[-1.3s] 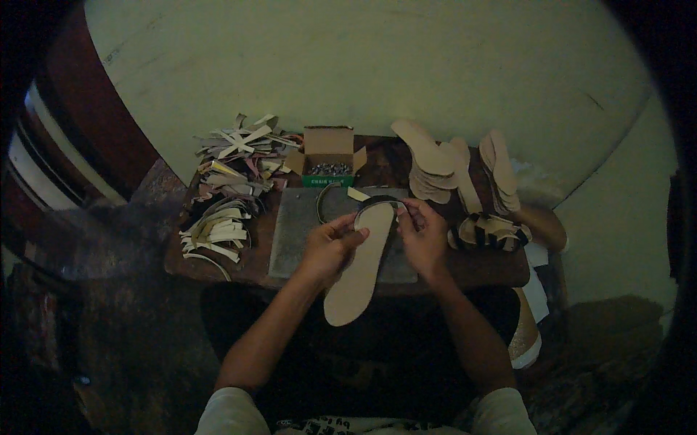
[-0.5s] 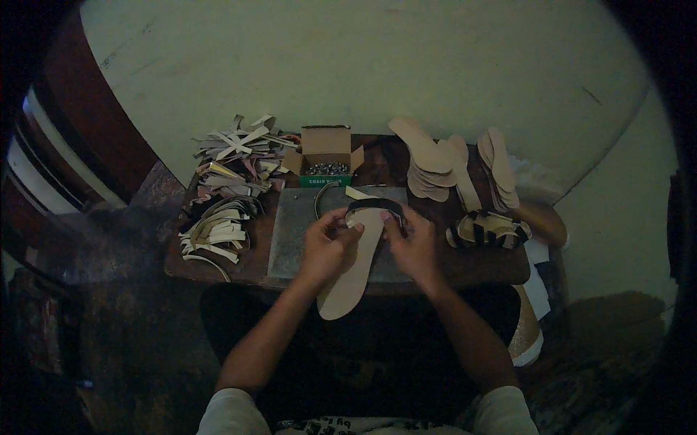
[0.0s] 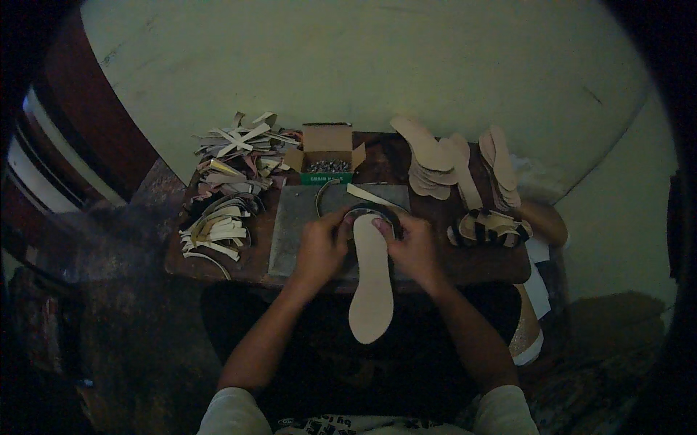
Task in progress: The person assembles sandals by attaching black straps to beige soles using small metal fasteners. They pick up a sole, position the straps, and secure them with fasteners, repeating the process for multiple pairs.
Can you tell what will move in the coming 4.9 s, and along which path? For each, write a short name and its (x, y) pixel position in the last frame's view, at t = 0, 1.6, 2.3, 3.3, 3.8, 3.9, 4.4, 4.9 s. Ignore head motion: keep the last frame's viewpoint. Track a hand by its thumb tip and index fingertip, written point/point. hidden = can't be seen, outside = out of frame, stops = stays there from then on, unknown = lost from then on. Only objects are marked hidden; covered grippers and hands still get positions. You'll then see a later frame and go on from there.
beige sandal sole: (372, 276) (366, 266) (366, 264) (371, 269) (369, 265) (368, 265) (357, 256) (360, 265)
left hand: (349, 223)/(350, 212) (360, 230)/(357, 227) (357, 224)/(353, 223) (355, 231)/(359, 207) (357, 228)/(356, 207) (358, 227)/(356, 207) (356, 223)/(360, 215) (361, 225)/(363, 226)

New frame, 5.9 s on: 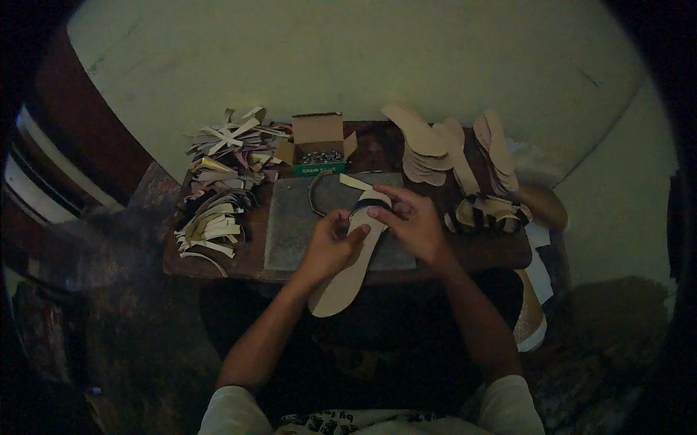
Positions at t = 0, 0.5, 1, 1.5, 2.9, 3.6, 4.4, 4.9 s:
beige sandal sole: (352, 258) (356, 261) (355, 266) (354, 263) (362, 256) (361, 260) (375, 269) (370, 265)
black sandal strap: (371, 202) (376, 197) (373, 197) (370, 194) (366, 190) (366, 192) (389, 205) (375, 193)
left hand: (368, 227)/(361, 223) (372, 234)/(368, 231) (373, 231)/(372, 233) (368, 228)/(370, 230) (351, 216)/(355, 216) (360, 218)/(364, 225) (384, 234)/(375, 246) (376, 229)/(376, 231)
right hand: (373, 214)/(376, 189) (376, 205)/(379, 191) (380, 204)/(382, 193) (378, 203)/(380, 195) (376, 209)/(377, 198) (376, 209)/(379, 203) (374, 211)/(380, 198) (381, 199)/(378, 192)

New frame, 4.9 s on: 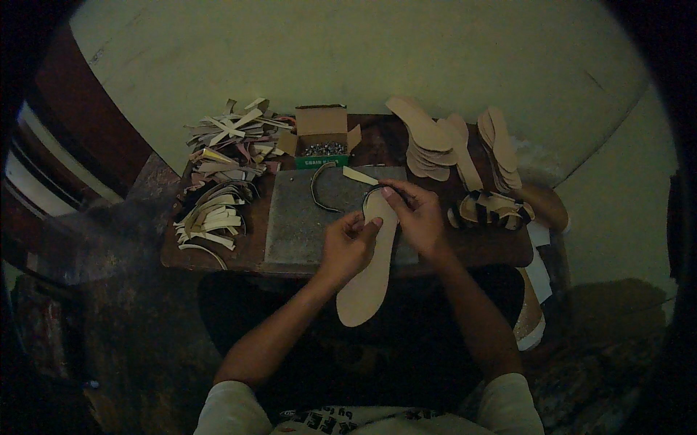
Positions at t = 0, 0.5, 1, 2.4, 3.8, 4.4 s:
beige sandal sole: (372, 259) (370, 254) (359, 247) (365, 247) (367, 258) (372, 262)
black sandal strap: (379, 186) (373, 179) (361, 168) (365, 181) (376, 190) (392, 191)
left hand: (379, 222)/(380, 225) (370, 215)/(370, 217) (353, 200)/(361, 207) (355, 205)/(358, 219) (372, 217)/(365, 231) (384, 225)/(376, 237)
right hand: (385, 193)/(382, 186) (383, 195)/(380, 184) (377, 204)/(367, 195) (379, 200)/(374, 193) (378, 202)/(383, 185) (383, 196)/(387, 188)

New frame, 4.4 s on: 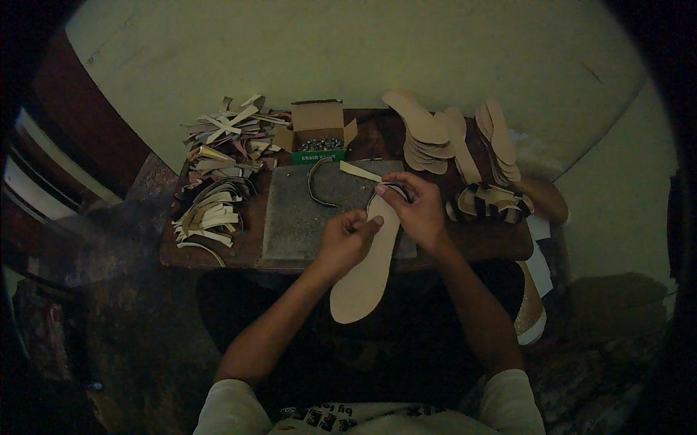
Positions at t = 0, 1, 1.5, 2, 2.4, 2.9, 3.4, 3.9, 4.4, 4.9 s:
beige sandal sole: (370, 257) (358, 245) (356, 246) (356, 232) (352, 236) (346, 233) (354, 237) (364, 250) (361, 257) (357, 262)
black sandal strap: (389, 185) (360, 166) (358, 169) (357, 167) (352, 159) (333, 164) (351, 160) (381, 175) (391, 190) (390, 205)
left hand: (381, 219)/(373, 231) (354, 199)/(354, 214) (354, 203)/(354, 214) (353, 200)/(358, 206) (348, 195)/(348, 205) (335, 193)/(333, 204) (351, 194)/(348, 208) (374, 209)/(366, 224) (378, 221)/(367, 234) (382, 230)/(375, 237)
right hand: (380, 190)/(383, 182) (378, 195)/(372, 187) (376, 197)/(370, 198) (377, 194)/(371, 202) (381, 184)/(374, 192) (377, 197)/(377, 189) (376, 188)/(375, 180) (403, 170)/(403, 168) (407, 171)/(404, 165) (384, 196)/(381, 178)

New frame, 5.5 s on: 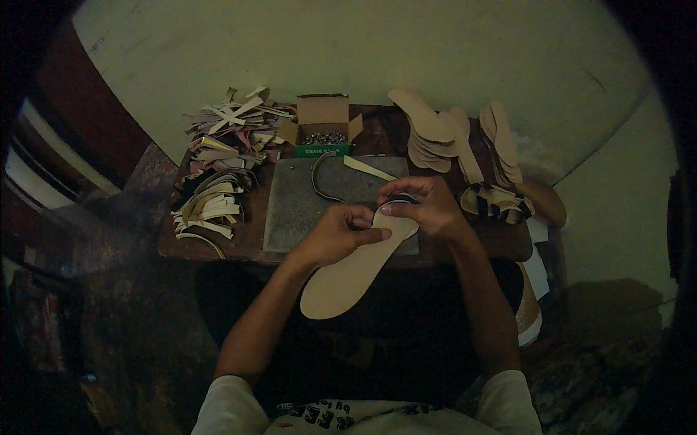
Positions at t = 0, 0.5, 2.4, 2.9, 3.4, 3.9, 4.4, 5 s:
beige sandal sole: (359, 259) (366, 253) (359, 233) (367, 246) (360, 234) stops
black sandal strap: (399, 197) (401, 199) (366, 160) (387, 182) (371, 160) stops
left hand: (388, 233)/(378, 237) (389, 227)/(383, 236) (362, 195)/(356, 212) (384, 212)/(379, 226) (366, 197)/(364, 215) (351, 184)/(367, 199) (345, 181)/(357, 187) (345, 179)/(360, 186)
right hand: (386, 213)/(382, 194) (386, 211)/(382, 194) (382, 192)/(379, 195) (391, 182)/(395, 181) (388, 189)/(392, 190) (381, 194)/(384, 203) (385, 194)/(388, 204) (381, 196)/(382, 201)

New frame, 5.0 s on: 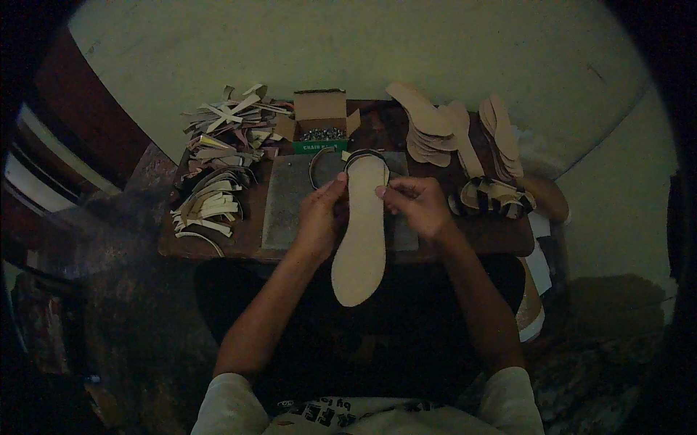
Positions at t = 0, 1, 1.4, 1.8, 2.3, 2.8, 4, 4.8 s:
beige sandal sole: (364, 231) (366, 225) (368, 224) (364, 213) (366, 231) (361, 231) (364, 244) (362, 245)
black sandal strap: (367, 153) (366, 154) (370, 150) (370, 154) (378, 153) (369, 152) (380, 169) (379, 172)
left hand: (342, 175)/(358, 181) (361, 190)/(366, 197) (368, 193)/(374, 192) (365, 191)/(367, 189) (374, 200)/(376, 197) (368, 197)/(369, 197) (376, 211)/(376, 208) (373, 213)/(371, 207)
right hand: (379, 192)/(380, 196) (380, 189)/(377, 192) (382, 186)/(379, 189) (382, 188)/(384, 191) (387, 180)/(388, 189) (396, 174)/(395, 170) (382, 199)/(379, 189) (383, 201)/(378, 189)

